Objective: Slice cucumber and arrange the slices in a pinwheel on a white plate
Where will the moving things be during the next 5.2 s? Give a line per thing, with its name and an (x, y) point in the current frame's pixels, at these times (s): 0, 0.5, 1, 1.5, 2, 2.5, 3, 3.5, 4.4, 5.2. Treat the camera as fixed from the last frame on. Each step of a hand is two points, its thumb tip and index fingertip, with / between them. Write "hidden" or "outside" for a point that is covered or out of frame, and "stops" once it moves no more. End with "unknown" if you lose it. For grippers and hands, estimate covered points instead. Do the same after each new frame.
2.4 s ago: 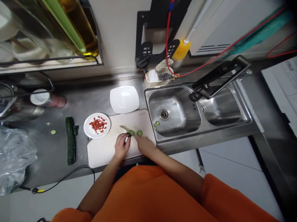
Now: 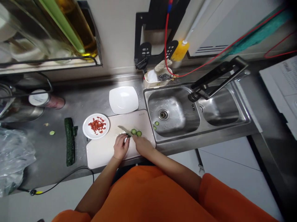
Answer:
kitchen knife: (130, 134) (135, 138) (136, 140) (135, 139) (131, 136) (131, 135) (136, 138) (137, 141) (134, 139) (130, 135)
right hand: (139, 140)/(135, 140) (145, 145)/(140, 144) (145, 147)/(141, 146) (144, 146)/(140, 145) (140, 142)/(136, 141) (141, 142)/(136, 140) (146, 147)/(141, 144) (146, 149)/(142, 148) (143, 146)/(140, 145) (138, 141)/(134, 140)

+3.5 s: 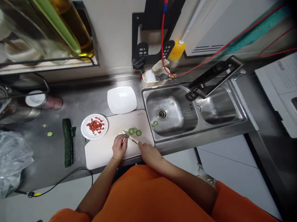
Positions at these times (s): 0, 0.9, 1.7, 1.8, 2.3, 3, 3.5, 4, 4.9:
kitchen knife: (135, 141) (133, 138) (128, 135) (129, 135) (133, 138) (143, 136) (148, 143) (149, 149) (135, 141)
cucumber end piece: (125, 138) (124, 138) (125, 138) (125, 139) (105, 144) (93, 148) stops
cucumber slice: hidden hidden hidden hidden hidden hidden hidden (132, 130) (117, 136)
left hand: (126, 139)/(126, 137) (126, 139)/(126, 137) (126, 139)/(126, 137) (127, 139)/(126, 136) (107, 146)/(104, 144) (138, 140)/(137, 135) (137, 131)/(137, 127) (134, 131)/(132, 131) (117, 138)/(115, 135)
right hand: (144, 148)/(140, 147) (142, 146)/(138, 145) (136, 141)/(133, 140) (136, 141)/(133, 140) (140, 141)/(137, 140) (147, 138)/(145, 137) (154, 145)/(151, 144) (155, 154)/(152, 152) (142, 146)/(138, 143)

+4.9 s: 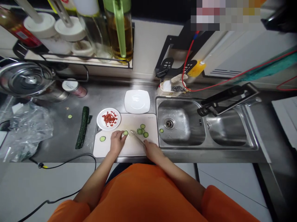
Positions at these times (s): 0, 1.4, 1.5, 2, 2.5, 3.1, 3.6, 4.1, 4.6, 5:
kitchen knife: (142, 141) (137, 141) (136, 141) (135, 140) (143, 147) (146, 146) (147, 148) (148, 147) (141, 142) (140, 141)
cucumber slice: (126, 133) (128, 132) (128, 132) (128, 132) (128, 132) (118, 131) stops
cucumber slice: hidden hidden hidden hidden hidden hidden (138, 131) (135, 132) (131, 133) (131, 132)
left hand: (126, 135)/(125, 131) (126, 135)/(125, 130) (126, 135)/(125, 130) (127, 135)/(126, 130) (128, 134)/(128, 129) (120, 135)/(120, 131) (139, 132)/(139, 131) (133, 132)/(133, 132) (130, 135)/(130, 131) (130, 135)/(130, 131)
right hand: (148, 148)/(144, 144) (143, 149)/(139, 143) (143, 149)/(139, 144) (142, 149)/(138, 145) (151, 156)/(146, 150) (155, 156)/(149, 150) (157, 157)/(151, 153) (157, 157)/(151, 152) (148, 152)/(144, 145) (147, 150)/(143, 146)

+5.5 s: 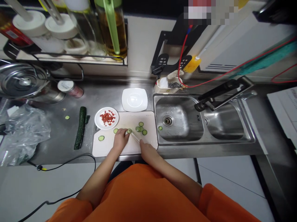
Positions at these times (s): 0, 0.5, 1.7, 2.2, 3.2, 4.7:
kitchen knife: (138, 139) (143, 144) (143, 144) (143, 144) (143, 143) (138, 138)
cucumber slice: (129, 131) (129, 131) (119, 130) hidden hidden (115, 130)
left hand: (128, 133)/(128, 130) (125, 131)/(125, 132) (117, 131)/(118, 131) (119, 131)/(119, 129) (128, 129)/(129, 129) (128, 131)/(128, 128)
right hand: (145, 149)/(141, 145) (152, 153)/(146, 148) (153, 152)/(147, 147) (152, 152)/(147, 148) (153, 152)/(146, 146) (144, 146)/(140, 142)

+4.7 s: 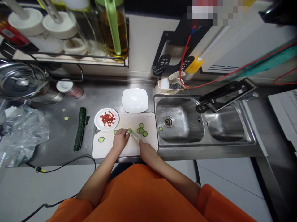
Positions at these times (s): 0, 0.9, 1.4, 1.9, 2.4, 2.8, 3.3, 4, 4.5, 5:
kitchen knife: (138, 139) (143, 145) (143, 145) (143, 145) (144, 146) (144, 146) (143, 145) (138, 140) (137, 139) (142, 145)
cucumber slice: (129, 131) (130, 131) (118, 132) stops
cucumber slice: hidden hidden hidden hidden (140, 130) (140, 130) (129, 132) stops
left hand: (128, 133)/(128, 130) (128, 131)/(129, 131) (115, 132)/(116, 132) (124, 131)/(124, 130) (140, 131)/(140, 130) (140, 131)/(140, 130) (127, 133)/(127, 130) (128, 133)/(128, 130) (128, 133)/(128, 130) (128, 131)/(128, 133)
right hand: (144, 148)/(140, 144) (151, 154)/(146, 149) (152, 153)/(146, 148) (152, 153)/(146, 149) (151, 153)/(146, 149) (152, 153)/(146, 148) (152, 153)/(146, 147) (145, 148)/(141, 144) (144, 147)/(140, 144) (150, 153)/(146, 148)

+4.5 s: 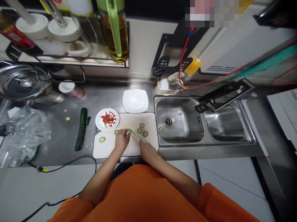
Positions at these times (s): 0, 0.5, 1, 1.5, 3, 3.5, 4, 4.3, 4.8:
kitchen knife: (138, 139) (142, 144) (143, 144) (143, 145) (144, 144) (140, 142) (140, 142) (139, 141) (143, 146)
cucumber slice: (129, 131) (130, 132) (118, 132) hidden hidden (117, 132) stops
cucumber slice: (142, 125) (142, 125) (142, 125) (142, 125) (130, 132) stops
left hand: (128, 134)/(128, 130) (128, 131)/(128, 133) (115, 133)/(115, 133) (127, 128)/(127, 127) (129, 133)/(131, 129) (129, 135)/(129, 132) (128, 136)/(129, 131) (128, 136)/(129, 132) (129, 134)/(129, 134)
right hand: (145, 147)/(141, 144) (151, 153)/(146, 148) (151, 153)/(146, 147) (151, 153)/(146, 148) (152, 153)/(147, 147) (147, 150)/(143, 146) (147, 150)/(143, 146) (146, 150)/(142, 145) (152, 154)/(146, 150)

